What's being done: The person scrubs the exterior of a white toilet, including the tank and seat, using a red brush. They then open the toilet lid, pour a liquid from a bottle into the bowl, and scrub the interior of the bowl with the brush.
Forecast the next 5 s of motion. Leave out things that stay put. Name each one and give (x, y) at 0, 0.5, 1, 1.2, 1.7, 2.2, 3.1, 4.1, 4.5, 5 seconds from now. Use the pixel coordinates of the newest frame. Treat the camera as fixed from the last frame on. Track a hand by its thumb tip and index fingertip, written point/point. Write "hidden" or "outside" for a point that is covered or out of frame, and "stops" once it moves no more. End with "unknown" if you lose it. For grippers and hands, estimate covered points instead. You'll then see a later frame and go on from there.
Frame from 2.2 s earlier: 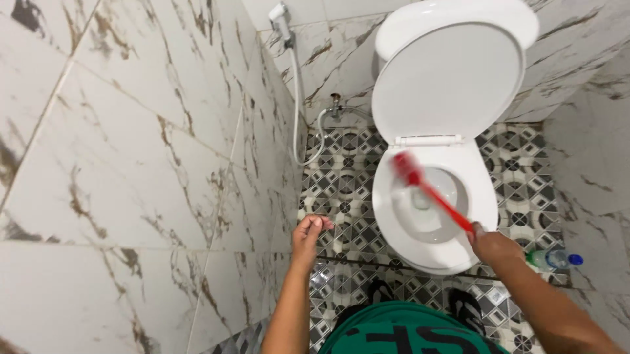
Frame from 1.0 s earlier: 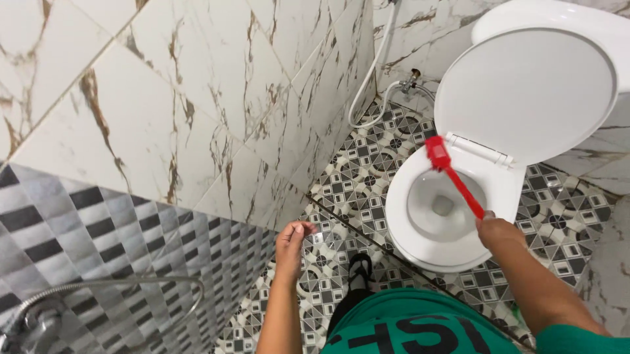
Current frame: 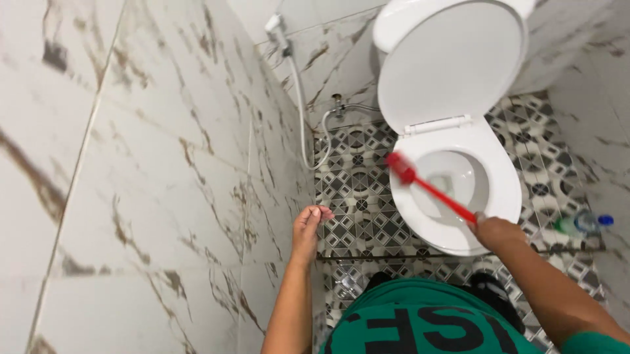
red toilet brush: (434, 192) (455, 253) (506, 268) (487, 277) (468, 272) (475, 263) (434, 253) (513, 223) (433, 176) (449, 101)
left hand: (317, 210)/(326, 211) (334, 213)/(343, 217) (353, 262)/(363, 266) (340, 270)/(352, 273) (332, 254)/(342, 258) (336, 233)/(345, 237) (352, 184)/(361, 191) (354, 191)/(364, 194) (352, 201)/(361, 204) (346, 189)/(358, 191)
right hand: (469, 224)/(481, 224) (489, 302)/(501, 301) (517, 321)/(526, 325) (517, 327)/(527, 329) (501, 327)/(513, 329) (491, 317)/(502, 324) (466, 304)/(470, 313) (554, 273)/(569, 276) (466, 212)/(475, 211) (497, 148)/(511, 150)

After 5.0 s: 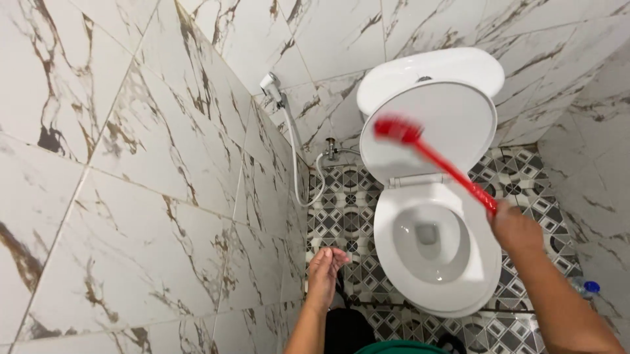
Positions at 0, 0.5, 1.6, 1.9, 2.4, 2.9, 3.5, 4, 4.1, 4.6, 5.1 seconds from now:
red toilet brush: (440, 161) (437, 160) (485, 146) (509, 168) (518, 137) (522, 197) (490, 197) (496, 206) (457, 206) (461, 221) (430, 260)
left hand: (327, 250)/(339, 253) (319, 251)/(334, 253) (337, 254)/(351, 260) (338, 255)/(351, 260) (330, 256)/(344, 260) (310, 261)/(324, 262) (313, 260)/(327, 263) (318, 260)/(331, 262) (321, 259)/(335, 261) (323, 261)/(337, 263) (316, 263)/(330, 266)
right hand: (486, 215)/(501, 218) (492, 190)/(514, 197) (551, 186)/(578, 188) (576, 187)/(598, 198) (563, 203)/(590, 212) (589, 221)/(607, 229) (531, 224)/(551, 230) (528, 236)/(547, 243) (500, 238)/(514, 245) (508, 271)/(517, 263) (449, 281)/(449, 273)

